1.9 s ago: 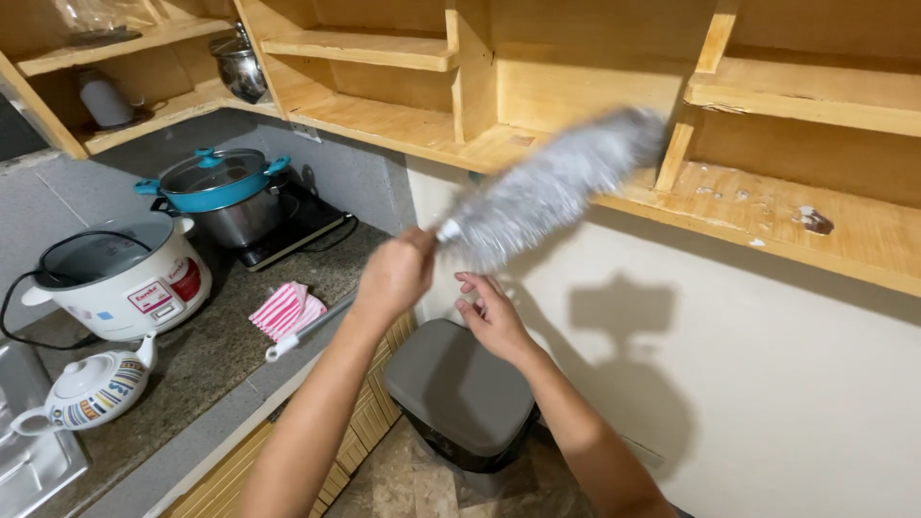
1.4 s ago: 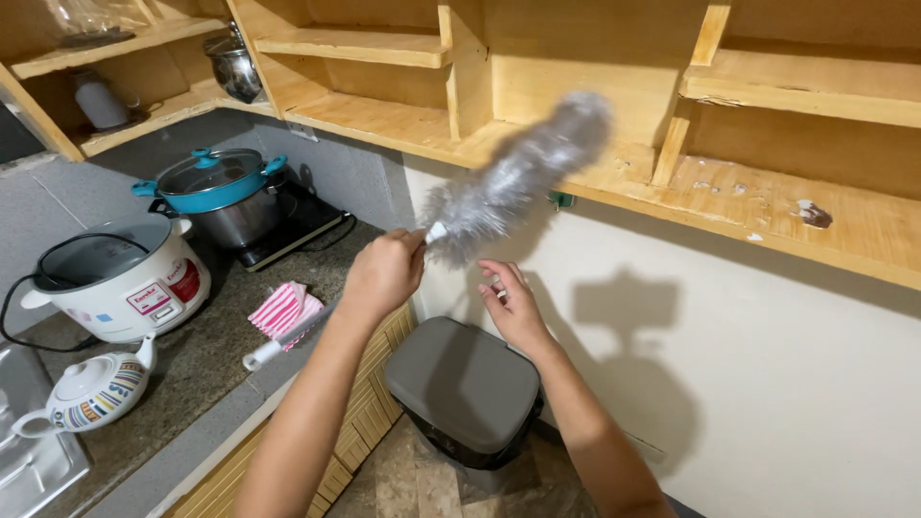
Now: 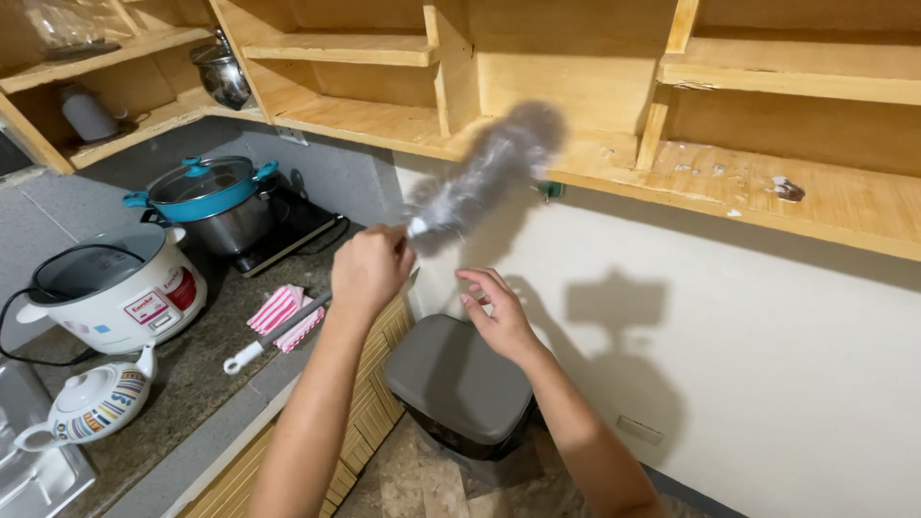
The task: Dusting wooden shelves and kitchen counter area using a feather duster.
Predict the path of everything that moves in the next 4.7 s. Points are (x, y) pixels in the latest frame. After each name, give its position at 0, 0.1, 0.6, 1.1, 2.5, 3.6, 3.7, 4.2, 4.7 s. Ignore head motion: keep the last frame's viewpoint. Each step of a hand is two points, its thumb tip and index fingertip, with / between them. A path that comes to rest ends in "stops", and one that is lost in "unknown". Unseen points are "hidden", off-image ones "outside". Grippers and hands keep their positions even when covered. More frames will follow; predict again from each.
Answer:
gray feather duster: (439, 211) (455, 228) (370, 167) (367, 185) (483, 144) (357, 323) (365, 334) (319, 328) (262, 277)
left hand: (407, 253)/(404, 241) (411, 261)/(414, 245) (333, 221)/(332, 200) (331, 228)/(332, 210) (448, 193)/(447, 173) (349, 391)/(339, 368) (365, 401)/(355, 379) (348, 402)/(337, 379) (259, 365)/(236, 337)
right hand: (463, 296)/(456, 274) (466, 298)/(461, 281) (463, 298)/(452, 283) (455, 301)/(446, 288) (462, 317)/(454, 304) (411, 380)/(397, 371) (403, 401)/(389, 393) (354, 411)/(342, 394) (267, 363)/(251, 346)

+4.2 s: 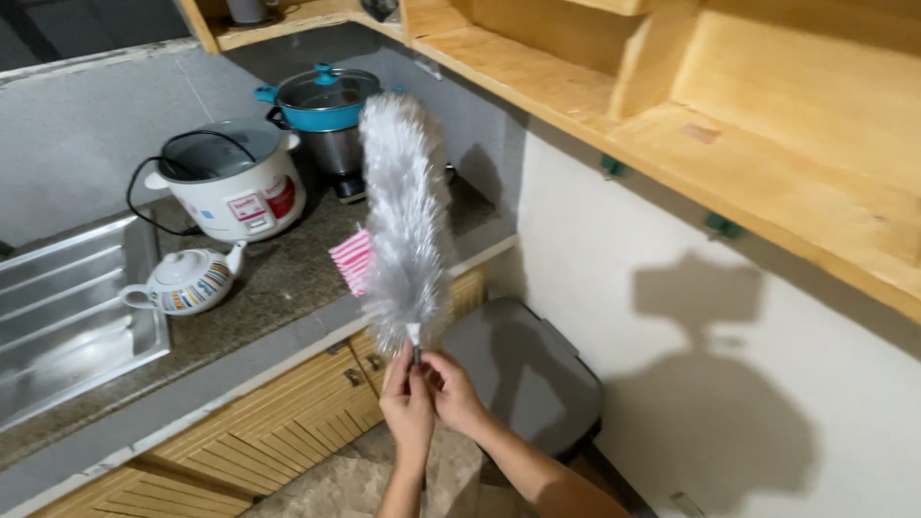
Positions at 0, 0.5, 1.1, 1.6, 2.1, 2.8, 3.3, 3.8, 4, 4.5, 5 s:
gray feather duster: (407, 288) (368, 220) (355, 124) (349, 29) (350, 7) (358, 9) (376, 6) (420, 46) (394, 26) (430, 20) (403, 17)
left hand: (414, 372)/(410, 345) (343, 311)/(330, 276) (311, 193)/(319, 166) (305, 96)/(315, 71) (301, 63)/(318, 42) (308, 60)/(329, 41) (309, 54)/(331, 37) (350, 86)/(370, 71) (318, 68)/(338, 52) (370, 78)/(394, 47) (327, 53)/(347, 34)
right hand: (417, 382)/(410, 361) (352, 305)/(342, 283) (323, 189)/(320, 185) (354, 175)/(350, 162) (348, 171)/(345, 163) (350, 177)/(347, 168) (362, 173)/(363, 160) (394, 134)/(420, 103) (395, 140)/(420, 112) (404, 146)/(424, 120) (410, 152)/(425, 127)

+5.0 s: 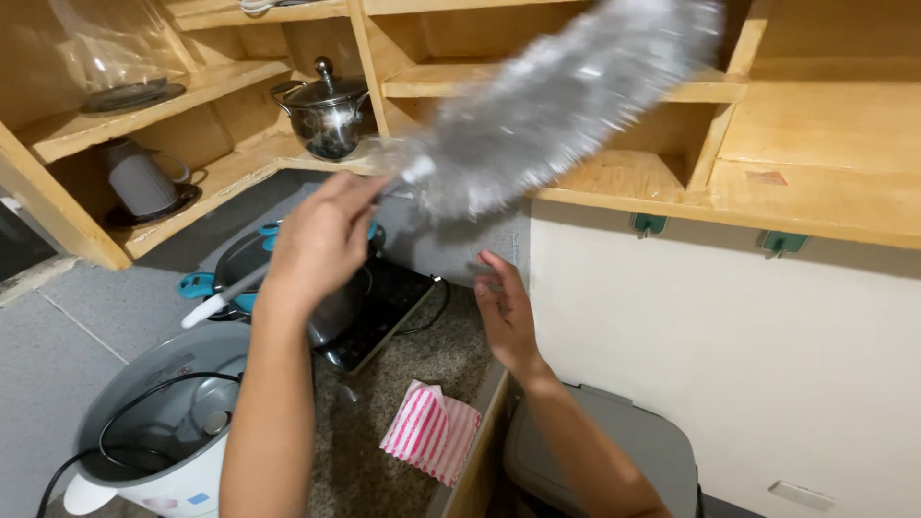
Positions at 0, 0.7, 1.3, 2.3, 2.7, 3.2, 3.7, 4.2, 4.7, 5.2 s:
gray feather duster: (468, 147) (573, 145) (471, 137) (432, 167) (532, 181) (439, 158) (584, 136) (469, 266) (394, 246) (408, 236)
left hand: (372, 214)/(389, 185) (494, 216)/(517, 175) (430, 214)/(435, 189) (395, 245)/(397, 218) (455, 267)/(474, 237) (401, 242)/(403, 212) (488, 195)/(525, 156) (389, 326)/(404, 301) (359, 312)/(361, 290) (379, 304)/(382, 284)
right hand: (479, 287)/(482, 252) (481, 291)/(477, 263) (507, 286)/(500, 263) (520, 289)/(514, 270) (547, 276)/(561, 241) (571, 287)/(574, 259) (562, 288)/(562, 263) (534, 311)/(532, 301) (501, 331)/(493, 318) (500, 333)/(490, 320)

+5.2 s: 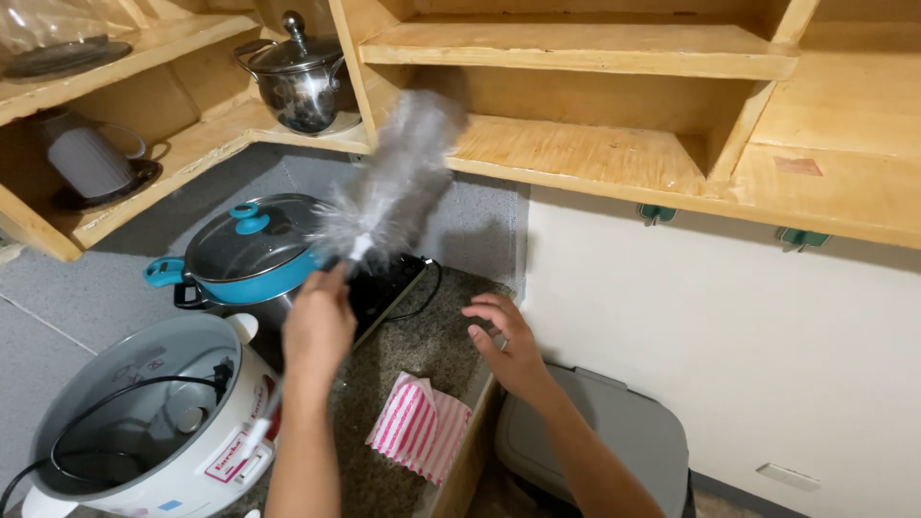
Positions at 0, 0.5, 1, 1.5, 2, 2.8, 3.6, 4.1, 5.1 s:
gray feather duster: (374, 219) (360, 195) (494, 221) (407, 206) (530, 246) (644, 237) (534, 258) (586, 307) (421, 285)
left hand: (342, 293)/(347, 271) (321, 279)/(328, 253) (423, 296)/(438, 267) (362, 285)/(372, 259) (453, 307)/(469, 287) (587, 330)/(588, 298) (489, 353)/(494, 319) (517, 403)/(532, 363) (431, 376)/(421, 356)
right hand: (471, 325)/(462, 311) (484, 324)/(478, 305) (486, 329)/(485, 303) (501, 349)/(504, 320) (540, 346)/(543, 316) (669, 363)/(664, 336) (663, 377)/(653, 357) (653, 379)/(640, 363) (553, 416)/(540, 404)

